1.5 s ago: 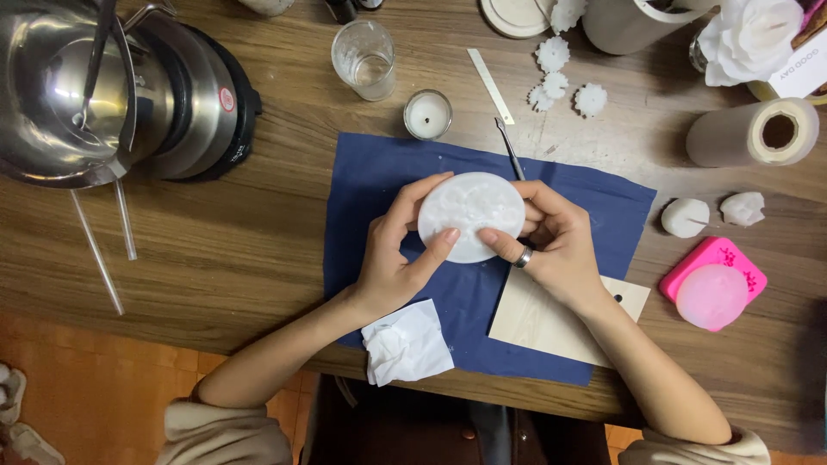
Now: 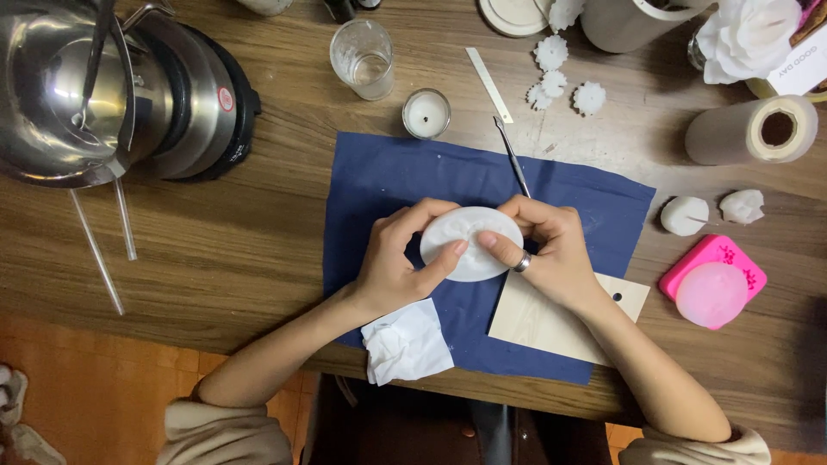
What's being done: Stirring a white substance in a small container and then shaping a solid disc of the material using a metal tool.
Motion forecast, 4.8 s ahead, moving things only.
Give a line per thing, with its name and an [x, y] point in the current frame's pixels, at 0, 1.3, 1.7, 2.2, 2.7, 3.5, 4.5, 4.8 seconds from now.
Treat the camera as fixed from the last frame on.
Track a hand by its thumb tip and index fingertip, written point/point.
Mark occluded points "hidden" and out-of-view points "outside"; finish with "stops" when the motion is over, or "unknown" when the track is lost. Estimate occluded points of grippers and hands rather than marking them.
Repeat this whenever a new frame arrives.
round white silicone mold: [472, 243] [479, 258] [478, 259] [479, 262] [478, 272] stops
left hand: [463, 243]/[465, 218] [456, 260]/[449, 266] [457, 263]/[450, 266] [457, 266]/[447, 269] [456, 276]/[435, 281] stops
right hand: [481, 236]/[488, 239] [469, 249]/[472, 244] [466, 248]/[471, 245] [464, 252]/[469, 248] [467, 264]/[466, 245] stops

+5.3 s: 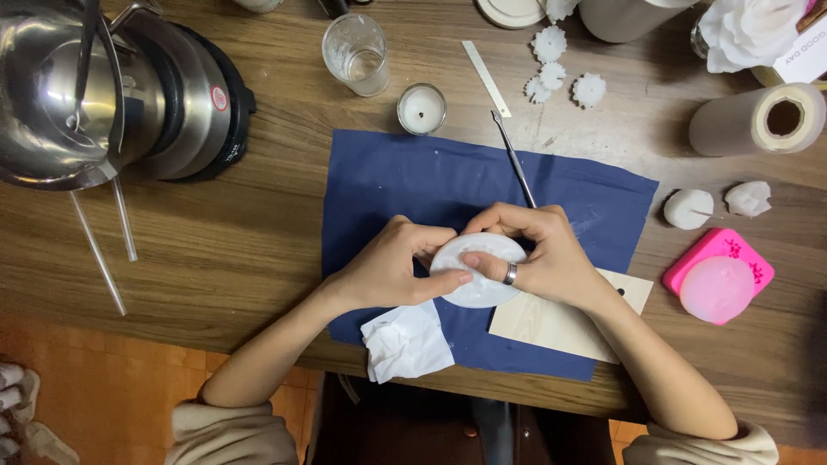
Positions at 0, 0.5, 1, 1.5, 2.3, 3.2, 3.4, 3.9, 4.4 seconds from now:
round white silicone mold: [478, 269] [477, 268] [473, 263] [465, 242] [463, 237] [488, 241] [494, 269] [476, 234] [454, 216]
left hand: [462, 273]/[437, 277] [460, 269]/[437, 274] [459, 266]/[437, 264] [456, 246]/[440, 245] [445, 213]/[457, 222] [428, 232]/[489, 237] [437, 248]/[495, 256] [426, 248]/[464, 239] [408, 232]/[452, 225]
right hand: [466, 260]/[466, 241] [465, 258]/[465, 240] [462, 255]/[462, 233] [471, 241]/[471, 208] [452, 278]/[461, 193] [557, 241]/[525, 167] [524, 232]/[508, 210] [523, 228]/[521, 204] [525, 224]/[507, 211]

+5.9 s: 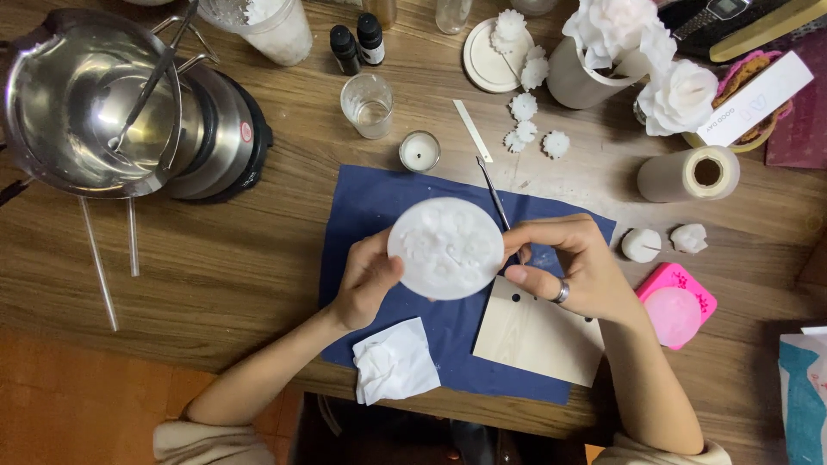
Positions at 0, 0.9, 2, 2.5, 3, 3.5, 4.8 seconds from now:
round white silicone mold: [446, 248] [448, 249] [449, 248] [451, 252] [452, 250] [453, 237] [460, 261]
left hand: [405, 257]/[443, 259] [434, 266]/[435, 259] [432, 261]/[427, 263] [435, 263]/[428, 266] [433, 260]/[432, 266] [425, 256]/[437, 260] [450, 298]/[451, 209]
right hand: [506, 271]/[491, 256] [489, 264]/[490, 269] [482, 266]/[493, 271] [480, 265]/[492, 268] [477, 255]/[492, 264] [477, 247]/[494, 214] [437, 327]/[474, 219]

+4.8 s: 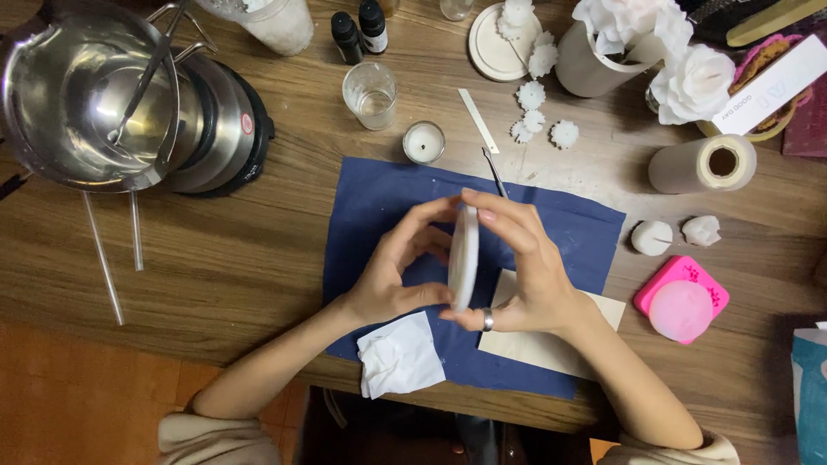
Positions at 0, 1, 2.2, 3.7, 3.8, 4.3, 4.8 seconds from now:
round white silicone mold: [464, 256] [513, 242] [428, 241] [430, 255] stops
thin metal sculpting tool: [498, 181] [498, 181] [544, 219] [527, 236] [540, 240] [639, 271] [621, 332]
left hand: [454, 294]/[455, 202] [440, 241]/[458, 227] [418, 210]/[441, 193] [455, 267]/[447, 276] [454, 277]/[447, 284] [394, 334]/[381, 337] [394, 403]/[396, 392]
right hand: [441, 322]/[479, 213] [576, 207]/[470, 188] [544, 236]/[544, 225] [527, 250]/[540, 254] [538, 254]/[549, 259] [591, 295]/[593, 275] [626, 334]/[602, 324]

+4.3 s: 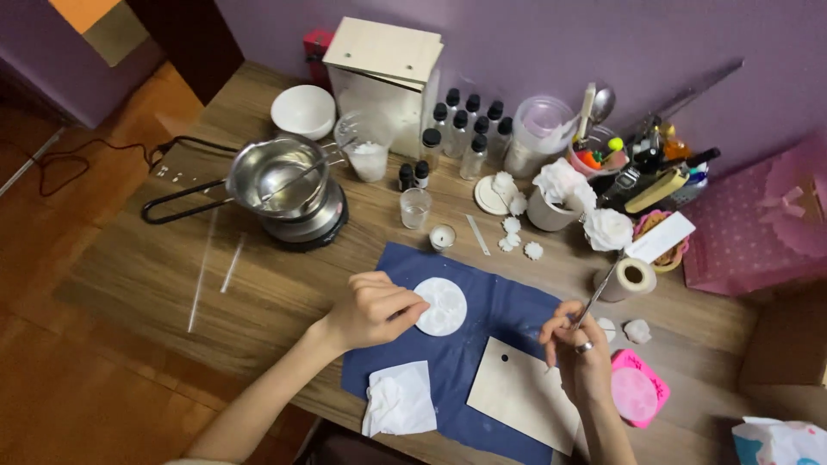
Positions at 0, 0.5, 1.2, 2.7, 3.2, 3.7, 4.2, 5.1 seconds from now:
thin metal sculpting tool: [584, 311] [572, 339] [641, 368] [658, 350] [640, 364] [519, 367] [519, 367] [541, 344]
white tissue with wax petals: [399, 399] [399, 399] [399, 399] [399, 399] [410, 376] [374, 340] [370, 330] [370, 330]
wooden board with two holes: [526, 395] [526, 395] [526, 395] [526, 395] [526, 395] [526, 395] [530, 424] [534, 422]
white wax flower bud: [637, 331] [637, 331] [637, 331] [649, 338] [625, 335] [510, 347] [512, 356] [492, 323]
left hand: [427, 303]/[416, 311] [424, 334]/[424, 336] [400, 319]/[410, 319] [430, 379]/[420, 356] [401, 351]/[388, 361] [382, 303]/[383, 291] [485, 368]/[492, 333] [492, 324]/[504, 314]
right hand: [556, 333]/[557, 319] [576, 345]/[562, 343] [625, 358]/[637, 351] [638, 341]/[659, 335] [613, 333]/[639, 328] [508, 362]/[511, 332] [508, 368]/[514, 345] [524, 338]/[520, 335]

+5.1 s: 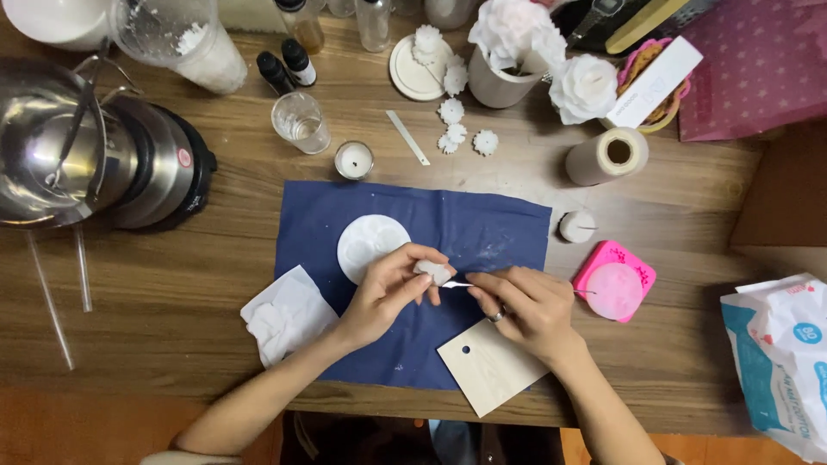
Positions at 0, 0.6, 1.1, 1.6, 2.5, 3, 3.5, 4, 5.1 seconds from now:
thin metal sculpting tool: [498, 287] [495, 298] [502, 288] [631, 238] [588, 294] [490, 302] [464, 315] [460, 321] [461, 325]
white wax flower bud: [433, 271] [423, 286] [431, 279] [443, 266] [520, 198] stops
small white wax candle with wick: [578, 226] [578, 226] [578, 226] [578, 226] [533, 263] [438, 298] [426, 301] [422, 305] [424, 310]
left hand: [431, 278]/[446, 258] [442, 308]/[433, 286] [449, 298]/[441, 258] [444, 278]/[455, 255] [535, 299]/[542, 232] [453, 327]/[461, 264] [434, 328]/[457, 277] [461, 330]/[447, 291] [460, 331]/[442, 304]
right hand: [475, 285]/[470, 281] [474, 298]/[470, 294] [486, 289]/[484, 282] [592, 225]/[609, 221] [544, 273]/[551, 279] [484, 305]/[473, 296] [466, 314]/[456, 307] [463, 323]/[448, 312] [460, 329]/[452, 322]

